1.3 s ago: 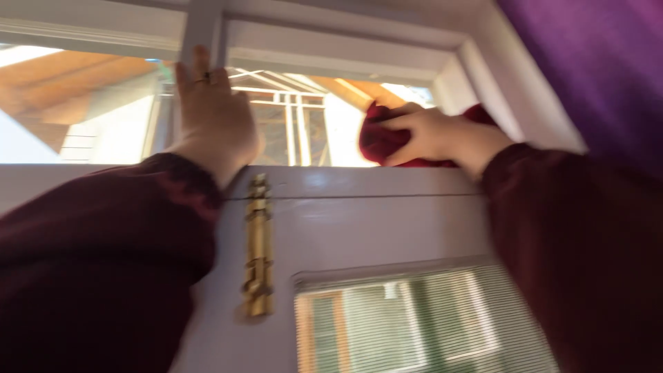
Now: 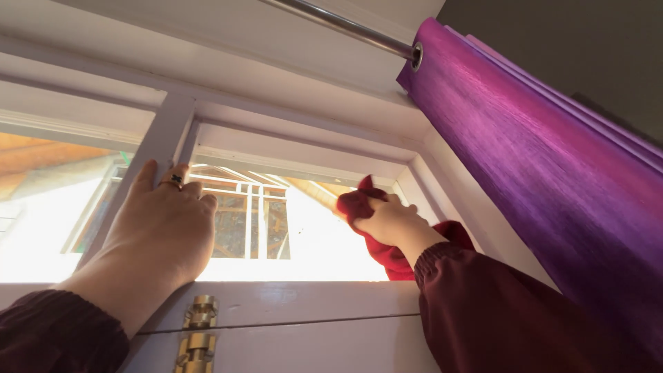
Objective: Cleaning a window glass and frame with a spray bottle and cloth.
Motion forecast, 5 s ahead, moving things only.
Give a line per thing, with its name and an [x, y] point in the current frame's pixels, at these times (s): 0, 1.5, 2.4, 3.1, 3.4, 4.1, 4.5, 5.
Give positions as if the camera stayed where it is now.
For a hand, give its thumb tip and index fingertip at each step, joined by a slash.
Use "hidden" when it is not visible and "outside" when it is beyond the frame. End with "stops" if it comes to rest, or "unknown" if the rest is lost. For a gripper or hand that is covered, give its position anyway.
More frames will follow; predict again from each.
dark red cloth: [385, 233] [356, 216] [373, 242] [329, 237] [314, 251] [426, 239] [358, 253] [344, 248]
left hand: [196, 220]/[208, 192] [150, 228]/[154, 217] [201, 236]/[163, 175] [217, 244]/[167, 189] [217, 250]/[169, 189] [221, 248]/[174, 188] [235, 249]/[174, 197] [253, 257]/[176, 209]
right hand: [352, 227]/[359, 199] [331, 200]/[352, 185] [339, 243]/[348, 212] [257, 301]/[244, 247] [308, 293]/[294, 229] [418, 254]/[430, 227] [346, 277]/[352, 233] [255, 307]/[250, 276]

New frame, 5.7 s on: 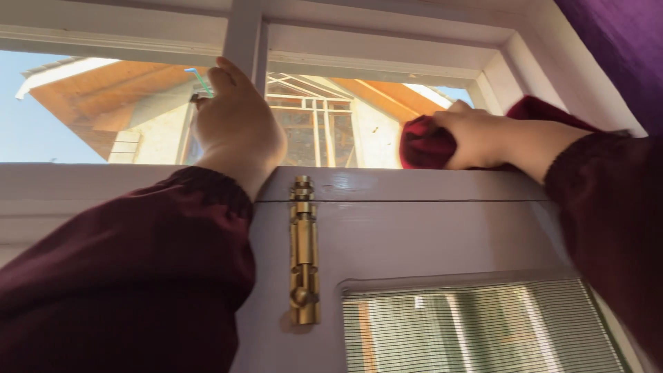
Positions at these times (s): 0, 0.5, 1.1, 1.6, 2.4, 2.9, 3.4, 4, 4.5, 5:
dark red cloth: [440, 143] [488, 150] [410, 128] [381, 94] [482, 127] [448, 144] [370, 134] [399, 131] [419, 144] [490, 147]
left hand: [258, 128]/[207, 55] [253, 133]/[206, 56] [264, 134]/[207, 59] [281, 114]/[217, 49] [281, 122]/[228, 45] [281, 123]/[232, 51] [291, 122]/[232, 58] [283, 128]/[233, 75] [258, 137]/[216, 67] [268, 134]/[219, 63]
right hand: [441, 180]/[425, 125] [480, 166]/[492, 135] [315, 170]/[316, 118] [295, 105]/[294, 78] [449, 102]/[472, 93] [415, 128]/[433, 107] [313, 137]/[317, 98] [315, 188]/[311, 133] [414, 181]/[407, 128] [471, 160]/[499, 150]

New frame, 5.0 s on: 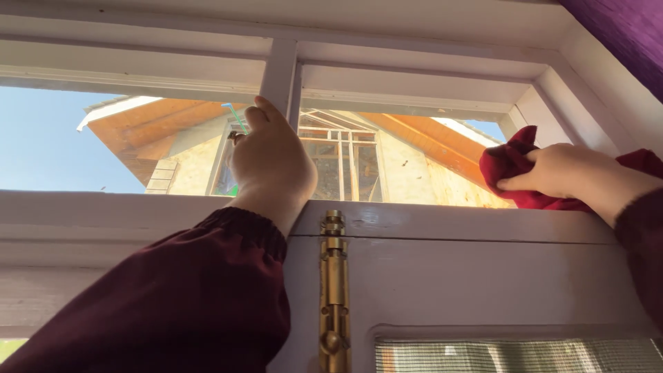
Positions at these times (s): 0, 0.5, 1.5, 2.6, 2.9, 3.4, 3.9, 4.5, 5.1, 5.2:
dark red cloth: [523, 176] [449, 169] [362, 143] [529, 169] [534, 187] [537, 202] [477, 190] [372, 165] [254, 231] [192, 314]
left hand: [291, 162]/[247, 96] [298, 151]/[254, 78] [314, 153]/[249, 87] [290, 146]/[236, 71] [291, 149]/[243, 72] [291, 150]/[251, 76] [280, 156]/[245, 91] [247, 155]/[211, 132] [42, 181]/[15, 194] outside
right hand: [502, 190]/[533, 178] [445, 201]/[432, 158] [318, 138]/[315, 105] [494, 152]/[516, 165] [492, 172]/[511, 190] [461, 176]/[490, 206] [410, 151]/[422, 151] [315, 129]/[323, 78] [92, 115]/[164, 107] outside/[91, 151]

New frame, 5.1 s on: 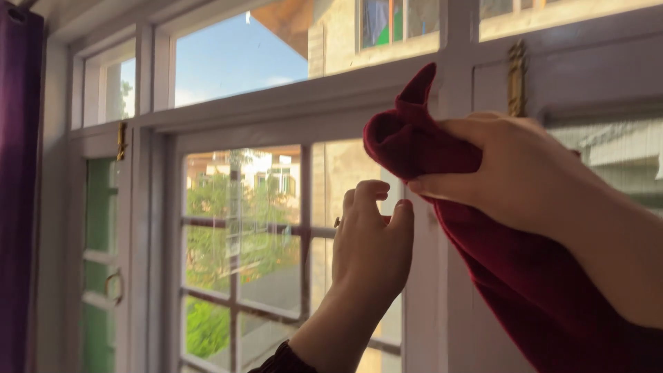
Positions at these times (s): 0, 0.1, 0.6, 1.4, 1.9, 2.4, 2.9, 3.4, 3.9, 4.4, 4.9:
dark red cloth: [497, 238] [478, 277] outside outside outside outside outside outside outside outside outside
left hand: [404, 205]/[382, 193] [397, 224]/[377, 215] [370, 364]/[358, 340] outside outside outside outside outside outside outside outside
right hand: [421, 184]/[432, 140] [400, 223]/[409, 179] [398, 357]/[417, 329] outside outside outside outside outside outside outside outside

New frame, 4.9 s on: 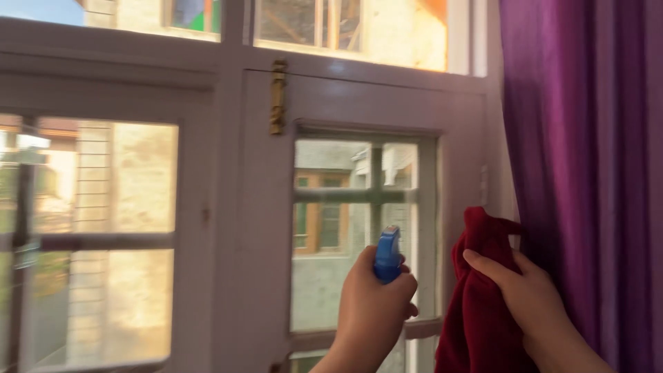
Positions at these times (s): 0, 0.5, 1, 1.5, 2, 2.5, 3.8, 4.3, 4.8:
dark red cloth: [480, 300] [582, 271] [655, 249] [569, 231] [573, 227] [531, 220] [414, 156] [460, 173] [410, 154]
spray bottle with blue nozzle: [386, 285] [488, 253] [493, 211] [463, 209] [462, 206] [430, 190] [327, 176] [322, 179] [333, 174]
left hand: [410, 277]/[401, 269] [511, 206]/[497, 205] [518, 127]/[509, 134] [490, 131]/[483, 135] [493, 118]/[479, 125] [450, 100]/[440, 113] [353, 103]/[346, 108] [352, 112]/[346, 118] [361, 112]/[354, 115]

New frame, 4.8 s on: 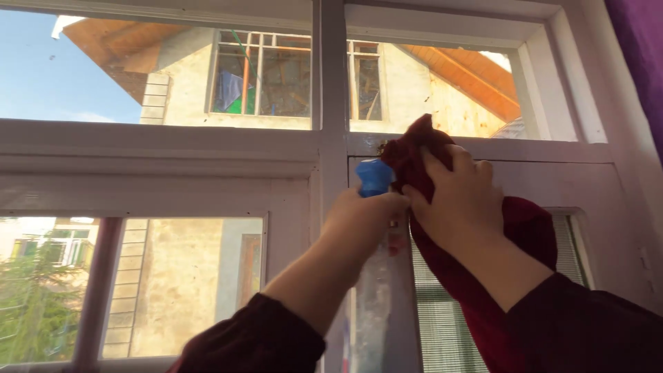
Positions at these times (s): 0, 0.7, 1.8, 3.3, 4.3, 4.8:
dark red cloth: [471, 249] [578, 276] outside outside outside outside
spray bottle with blue nozzle: [373, 280] [435, 309] outside outside outside outside
left hand: [404, 200]/[395, 203] [476, 218]/[467, 223] [553, 256]/[546, 258] outside outside outside
right hand: [409, 195]/[424, 149] [531, 194]/[558, 178] [565, 334]/[604, 291] [607, 356]/[650, 312] outside outside

